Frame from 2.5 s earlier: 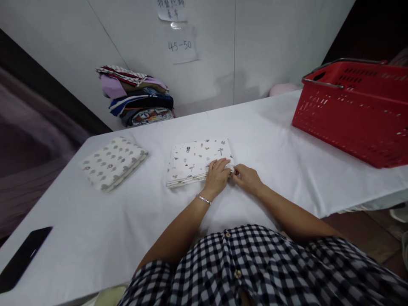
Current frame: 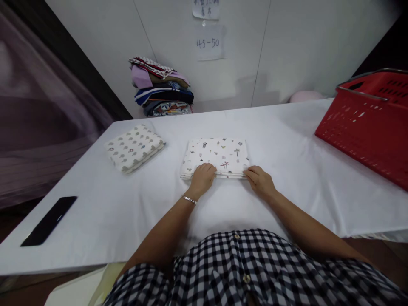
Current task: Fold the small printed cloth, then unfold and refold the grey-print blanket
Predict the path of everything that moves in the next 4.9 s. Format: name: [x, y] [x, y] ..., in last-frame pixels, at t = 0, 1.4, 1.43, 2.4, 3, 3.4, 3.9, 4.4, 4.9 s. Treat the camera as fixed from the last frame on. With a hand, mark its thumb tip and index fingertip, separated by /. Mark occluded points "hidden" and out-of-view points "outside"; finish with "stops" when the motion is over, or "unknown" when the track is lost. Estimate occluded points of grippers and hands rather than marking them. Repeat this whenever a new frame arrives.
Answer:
left hand: [214, 173]/[217, 173] [220, 175]/[222, 175] [220, 175]/[222, 174] [207, 177]/[208, 175] [190, 175]/[194, 176] [190, 181]/[193, 177] [195, 180]/[197, 178] [189, 174]/[190, 177] [188, 175]/[184, 180]

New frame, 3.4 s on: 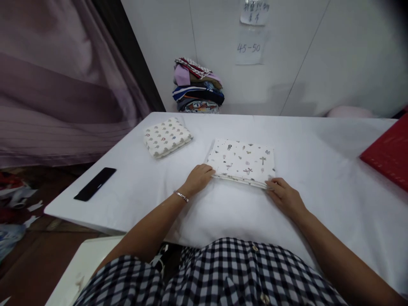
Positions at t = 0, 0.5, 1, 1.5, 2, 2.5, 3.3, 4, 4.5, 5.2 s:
left hand: [212, 177]/[215, 174] [217, 177]/[218, 176] [212, 171]/[212, 173] [210, 171]/[206, 175] [218, 178]/[222, 172] [215, 176]/[222, 173] [222, 181]/[225, 176] [241, 177]/[242, 176] [240, 177]/[238, 179] [230, 178]/[227, 179]
right hand: [270, 190]/[264, 183] [279, 187]/[271, 181] [275, 184]/[270, 181] [275, 185]/[269, 183] [273, 187]/[267, 183] [275, 186]/[265, 183] [281, 187]/[274, 180] [264, 179]/[262, 180] [268, 181]/[262, 181] [269, 187]/[261, 184]

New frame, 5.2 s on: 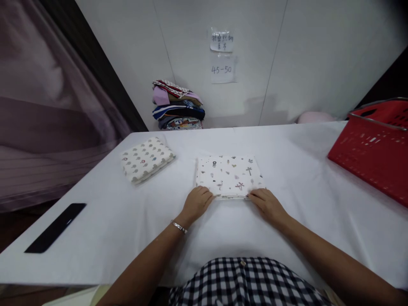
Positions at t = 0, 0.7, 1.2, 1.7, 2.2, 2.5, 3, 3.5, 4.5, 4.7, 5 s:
left hand: [215, 197]/[213, 198] [199, 188]/[199, 190] [201, 175]/[198, 178] [200, 179]/[196, 183] [201, 181]/[194, 178] [202, 182]/[195, 178] [209, 187]/[201, 179] [219, 198]/[218, 196] [240, 199]/[246, 185] [242, 196]/[247, 180] [234, 192]/[243, 178]
right hand: [254, 200]/[246, 197] [248, 206]/[239, 194] [248, 206]/[240, 194] [248, 205]/[239, 194] [260, 188]/[257, 178] [257, 184]/[258, 172] [264, 180]/[261, 174] [246, 189]/[241, 188] [261, 174]/[262, 170] [264, 172]/[262, 165] [266, 172]/[263, 164]

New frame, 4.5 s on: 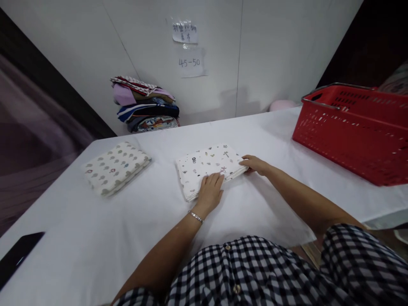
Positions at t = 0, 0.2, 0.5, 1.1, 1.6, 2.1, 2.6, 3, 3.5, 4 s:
folded white cloth with small colorful prints: [209, 169] [210, 170] [211, 171] [212, 173] [225, 164] [230, 181] stops
left hand: [221, 190]/[225, 176] [223, 187]/[225, 171] [215, 184]/[221, 170] [209, 174]/[209, 154] [212, 169]/[211, 145] [210, 169]/[206, 165] [202, 185]/[198, 182] [200, 188]/[195, 187] [197, 186]/[195, 192] [197, 186]/[195, 192]
right hand: [238, 163]/[239, 160] [239, 161]/[238, 155] [241, 160]/[239, 153] [245, 190]/[244, 160] [249, 156]/[251, 141] [229, 146]/[230, 134] [219, 164]/[213, 163] [212, 170]/[207, 170] [208, 172]/[206, 174] [210, 192]/[203, 183]

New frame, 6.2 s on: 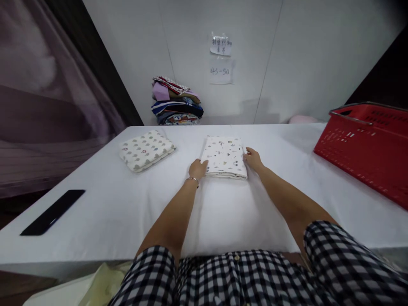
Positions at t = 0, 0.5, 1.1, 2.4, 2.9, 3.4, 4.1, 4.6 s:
right hand: [244, 154]/[246, 147] [237, 173]/[234, 172] [238, 171]/[234, 171] [239, 175]/[236, 171] [238, 171]/[235, 171] [241, 173]/[234, 173] [237, 173]/[232, 173] [237, 173]/[233, 174]

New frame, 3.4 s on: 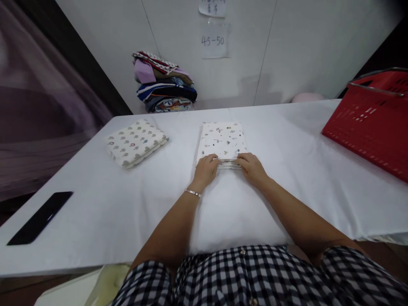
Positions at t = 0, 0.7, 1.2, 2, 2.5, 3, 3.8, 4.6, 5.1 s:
left hand: [215, 165]/[221, 163] [220, 166]/[223, 162] [220, 165]/[223, 163] [220, 165]/[221, 165] [219, 165]/[221, 166] [219, 165]/[220, 167] [219, 167]/[222, 161] [213, 168]/[220, 162] [204, 167]/[213, 163]

